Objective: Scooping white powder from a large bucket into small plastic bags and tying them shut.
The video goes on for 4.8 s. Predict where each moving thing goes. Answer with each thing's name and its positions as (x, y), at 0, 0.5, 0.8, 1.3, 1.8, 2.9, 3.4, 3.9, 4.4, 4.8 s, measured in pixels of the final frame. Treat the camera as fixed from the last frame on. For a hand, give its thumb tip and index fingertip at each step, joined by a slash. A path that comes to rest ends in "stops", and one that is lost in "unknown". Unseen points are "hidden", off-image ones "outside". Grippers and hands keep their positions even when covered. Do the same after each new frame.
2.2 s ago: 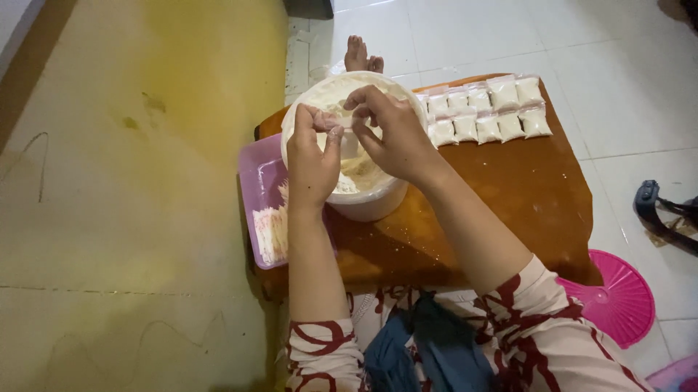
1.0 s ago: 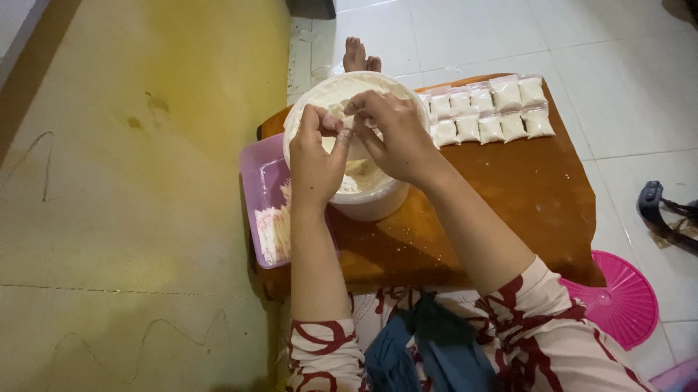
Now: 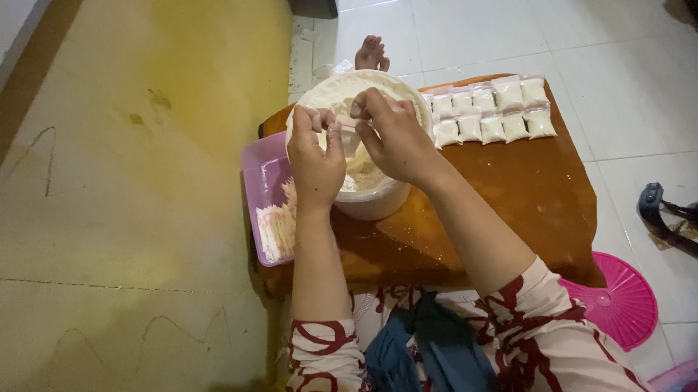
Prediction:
small zip bag of white powder: (349, 138) (344, 135) (346, 134) (348, 133) (347, 131) (417, 80) (516, 85) (496, 85) (479, 94) (479, 94)
left hand: (333, 123)/(323, 134) (324, 120)/(315, 134) (325, 119)/(315, 129) (334, 122)/(320, 125) (330, 119)/(314, 129) (332, 120)/(307, 116) (344, 119)/(322, 111) stops
right hand: (362, 128)/(358, 114) (362, 127)/(359, 114) (368, 122)/(363, 114) (364, 126)/(358, 103) (363, 120)/(363, 91) (408, 99)/(425, 68) (520, 93)/(540, 61) (509, 88)/(520, 62) (531, 68)/(536, 52) (509, 42)/(540, 4)

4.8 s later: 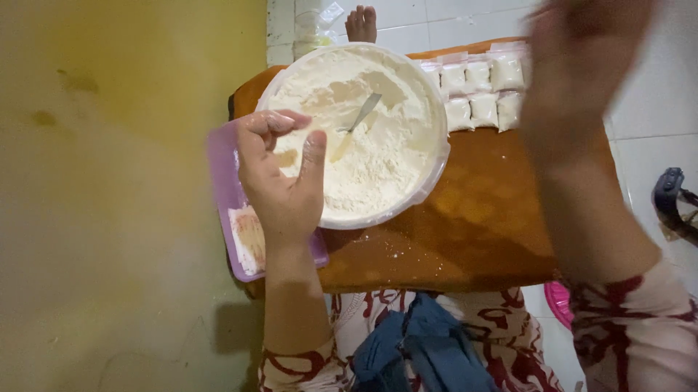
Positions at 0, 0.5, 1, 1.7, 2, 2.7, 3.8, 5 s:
small clear zip bag: hidden hidden hidden hidden hidden (239, 189) (322, 103) (327, 114)
left hand: (318, 136)/(287, 129) (194, 227)/(204, 192) (200, 265)/(192, 253) (235, 185)/(242, 180) (241, 183)/(244, 183) (227, 191)/(231, 190) (291, 83)/(297, 80) (316, 110)/(312, 109)
right hand: (541, 15)/outside (298, 132)/(295, 97) (341, 100)/(346, 90) (342, 111)/(345, 104) (342, 111)/(347, 105) (344, 109)/(349, 103) (331, 127)/(319, 94) (337, 105)/(335, 79)

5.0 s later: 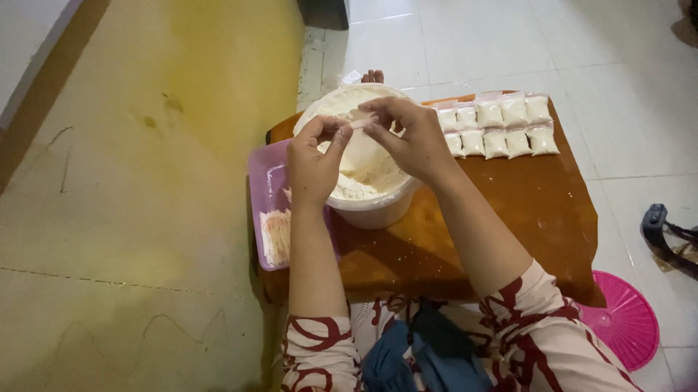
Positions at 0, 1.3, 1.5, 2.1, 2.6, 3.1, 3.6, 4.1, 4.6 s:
small clear zip bag: (358, 133) (351, 151) (351, 149) (365, 130) (352, 137) (353, 138) (356, 141) (326, 128) (310, 128)
long metal spoon: (378, 137) (378, 137) (378, 137) (378, 137) (378, 137) (378, 137) (378, 137) (378, 137) (366, 145)
left hand: (350, 128)/(347, 128) (350, 131)/(339, 120) (349, 130)/(338, 119) (338, 124)/(332, 118) (369, 154)/(347, 122) (374, 152)/(344, 121) (368, 157)/(351, 130) (353, 122)/(329, 121) (338, 118)/(322, 117)
right hand: (365, 127)/(366, 109) (357, 146)/(364, 142) (357, 148)/(364, 147) (385, 107)/(391, 117) (358, 142)/(361, 142) (359, 144)/(367, 146) (353, 163)/(360, 153) (378, 111)/(396, 80) (355, 127)/(359, 136)

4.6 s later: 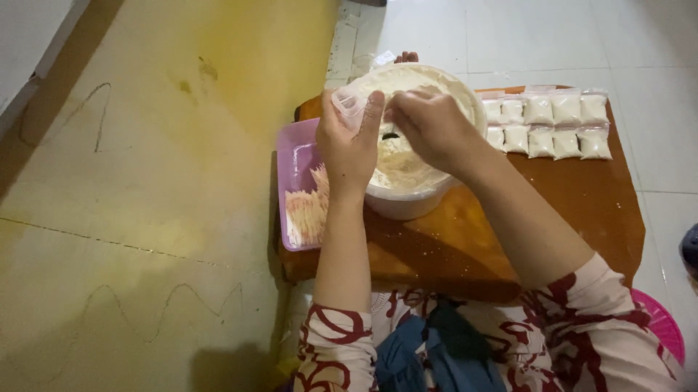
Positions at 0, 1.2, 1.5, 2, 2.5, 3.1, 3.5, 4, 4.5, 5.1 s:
small clear zip bag: (349, 107) (396, 122) (397, 122) (402, 126) (399, 124) (393, 119) (394, 119) (399, 121) (402, 125) (395, 127)
long metal spoon: (393, 132) (459, 110) (457, 115) (490, 86) (448, 97) (479, 95) (452, 113) (450, 119) (493, 86) (431, 118)
left hand: (382, 97)/(362, 96) (424, 131)/(394, 105) (425, 132)/(395, 107) (425, 139)/(395, 126) (431, 138)/(389, 104) (417, 124)/(390, 118) (417, 122)/(393, 122) (424, 128)/(390, 109) (426, 135)/(388, 104) (425, 138)/(397, 132)
right hand: (392, 110)/(395, 120) (488, 52)/(488, 63) (490, 49)/(485, 63) (577, 1)/(552, 16) (489, 51)/(500, 53) (540, 48)/(543, 45) (484, 70)/(489, 66) (477, 67)/(479, 66) (552, 24)/(553, 21) (481, 86)/(489, 95)

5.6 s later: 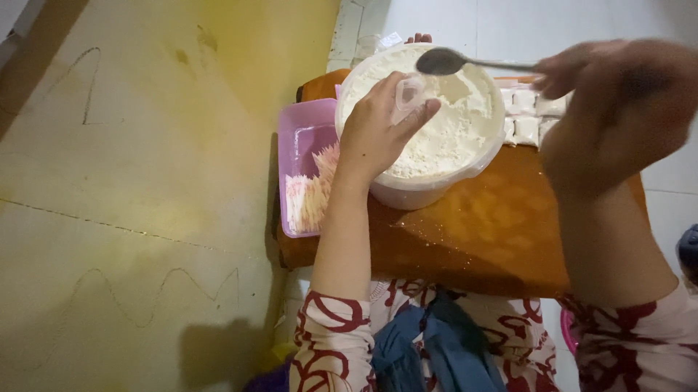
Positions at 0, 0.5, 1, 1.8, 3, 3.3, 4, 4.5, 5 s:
small clear zip bag: (409, 96) (411, 96) (413, 97) (423, 106) (406, 91) (411, 91) (413, 92) (416, 101) (417, 108)
long metal spoon: (507, 66) (496, 92) (484, 98) (538, 53) (503, 93) (492, 92) (474, 99) (523, 68) (493, 78)
left hand: (439, 103)/(410, 80) (441, 106)/(406, 84) (442, 109)/(401, 80) (451, 124)/(416, 97) (434, 93)/(410, 90) (441, 96)/(410, 105) (440, 98)/(410, 91) (444, 110)/(402, 81) (448, 125)/(415, 109)
right hand: (603, 53)/(613, 63) (527, 47)/(536, 46) (509, 50)/(514, 51) outside (541, 46)/(551, 48) (520, 51)/(531, 53) (498, 56)/(504, 54) (587, 2)/outside (553, 25)/(568, 33)

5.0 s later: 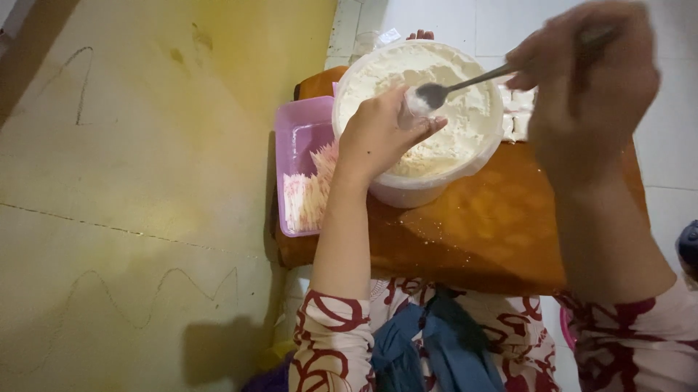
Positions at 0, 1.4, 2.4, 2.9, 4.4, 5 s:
small clear zip bag: (416, 106) (406, 91) (419, 104) (410, 103) (403, 91) (415, 100)
long metal spoon: (491, 75) (460, 105) (530, 44) (468, 92) (470, 101) (525, 43)
left hand: (446, 122)/(413, 107) (437, 97)/(412, 98) (448, 120)/(413, 110) (440, 114)/(413, 116) (433, 96)/(410, 101) (440, 114)/(401, 81)
right hand: (551, 22)/(566, 29) (482, 64)/(490, 59) outside (515, 78)/(526, 93) (509, 57)/(514, 53) outside

